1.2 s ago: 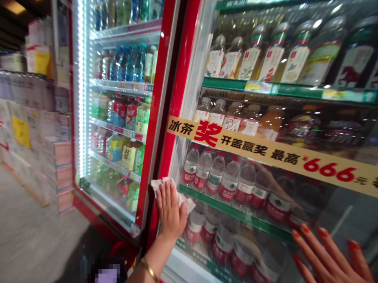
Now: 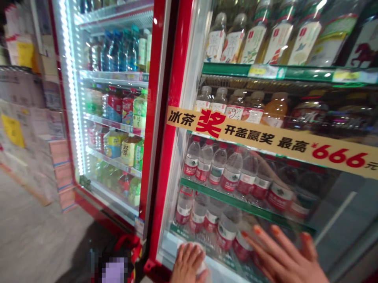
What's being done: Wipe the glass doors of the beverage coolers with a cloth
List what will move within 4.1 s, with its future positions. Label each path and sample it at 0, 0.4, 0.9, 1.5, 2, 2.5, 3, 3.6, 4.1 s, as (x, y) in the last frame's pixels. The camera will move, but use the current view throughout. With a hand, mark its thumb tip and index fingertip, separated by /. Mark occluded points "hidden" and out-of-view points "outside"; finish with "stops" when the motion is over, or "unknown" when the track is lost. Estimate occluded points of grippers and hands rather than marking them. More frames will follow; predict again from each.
white wiping cloth: (193, 258) (193, 244) (189, 240) (181, 211) (196, 203) (190, 186) (189, 194) (226, 169) (236, 180)
left hand: (205, 259)/(205, 242) (209, 254)/(208, 239) (206, 250)/(205, 231) (190, 217)/(190, 204) (209, 207)/(209, 192) (203, 193)/(200, 177) (200, 199)/(202, 185) (238, 183)/(244, 159) (242, 190)/(258, 171)
right hand: (261, 245)/(245, 231) (220, 234)/(205, 220) (220, 226)/(206, 214) (216, 227)/(207, 211) (253, 223)/(267, 209) (252, 224)/(267, 208) (252, 224)/(267, 208) (285, 238)/(317, 233) (292, 243)/(319, 235)

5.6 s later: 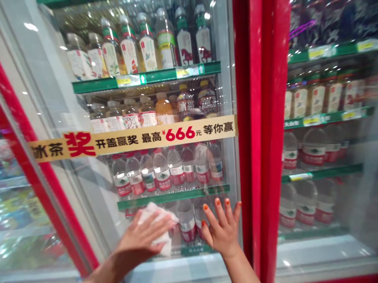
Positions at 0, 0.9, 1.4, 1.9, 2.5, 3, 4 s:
white wiping cloth: (157, 226) (132, 257) (122, 245) (137, 223) (123, 202) (150, 201) (180, 232)
left hand: (166, 230)/(175, 219) (153, 256)/(141, 242) (146, 240)/(124, 229) (156, 225)/(148, 208) (135, 200)/(133, 183) (157, 206)/(166, 189) (180, 250)/(197, 234)
right hand: (205, 219)/(206, 208) (198, 223)/(197, 207) unknown

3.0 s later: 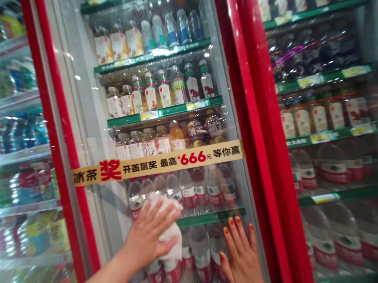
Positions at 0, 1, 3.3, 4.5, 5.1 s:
white wiping cloth: (167, 225) (196, 265) outside (185, 246) (192, 204)
left hand: (172, 231)/(182, 212) outside/(216, 269) outside (191, 263)/(175, 247) (141, 249)/(134, 233)
right hand: (226, 245)/(223, 229) (224, 243)/(225, 224) (214, 262)/(218, 242) (179, 281)/(169, 276) (178, 229)/(173, 210)

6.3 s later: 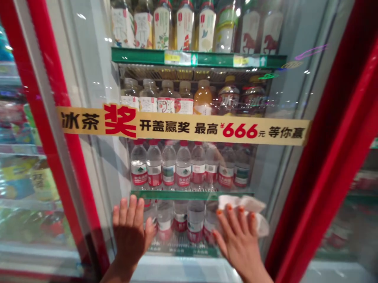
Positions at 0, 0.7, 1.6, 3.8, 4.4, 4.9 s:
white wiping cloth: (243, 214) (263, 193) (249, 198) outside (219, 261) (262, 242)
left hand: (149, 213)/(141, 200) (149, 213)/(142, 201) (148, 214)/(140, 201) (149, 217)/(143, 203) outside/(159, 275) outside/(160, 277)
right hand: (215, 220)/(219, 204) (221, 206)/(235, 188) (217, 210)/(220, 192) outside (213, 271)/(197, 266) (225, 250)/(226, 238)

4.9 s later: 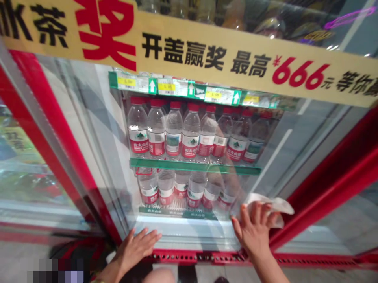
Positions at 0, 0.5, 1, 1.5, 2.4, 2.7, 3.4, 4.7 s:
white wiping cloth: (267, 211) (263, 208) (250, 200) (281, 183) (226, 90) (339, 58) (283, 59) hidden
left hand: (153, 242)/(162, 235) (149, 224)/(149, 215) (152, 224)/(150, 216) (154, 223)/(149, 218) (127, 155)/(100, 127) (129, 156)/(100, 128) (116, 96)/(55, 6) outside
right hand: (226, 216)/(231, 206) (223, 214)/(232, 204) (216, 210)/(218, 199) (229, 191)/(239, 175) (196, 133)/(197, 86) (243, 106)/(288, 46) (237, 111)/(243, 51) outside

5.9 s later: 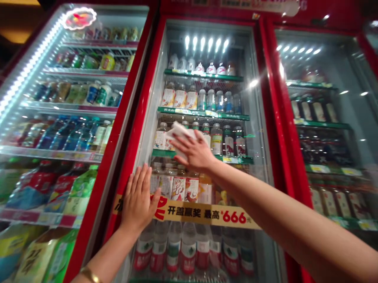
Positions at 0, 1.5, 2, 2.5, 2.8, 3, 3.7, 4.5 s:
white wiping cloth: (184, 137) (269, 144) (265, 163) (261, 165) (266, 156) (263, 157) (243, 144) (250, 147)
left hand: (158, 189)/(151, 168) (169, 169)/(169, 149) (226, 159)/(227, 142) (225, 160)/(230, 140) (225, 159)/(229, 140) (225, 159)/(230, 140) (220, 156)/(228, 140) (220, 155)/(226, 141)
right hand: (179, 155)/(174, 139) (246, 156)/(263, 139) (240, 168)/(258, 148) (238, 164)/(261, 145) (243, 160)/(262, 142) (241, 163)/(251, 144) (230, 154)/(234, 137) (253, 144)/(245, 137)

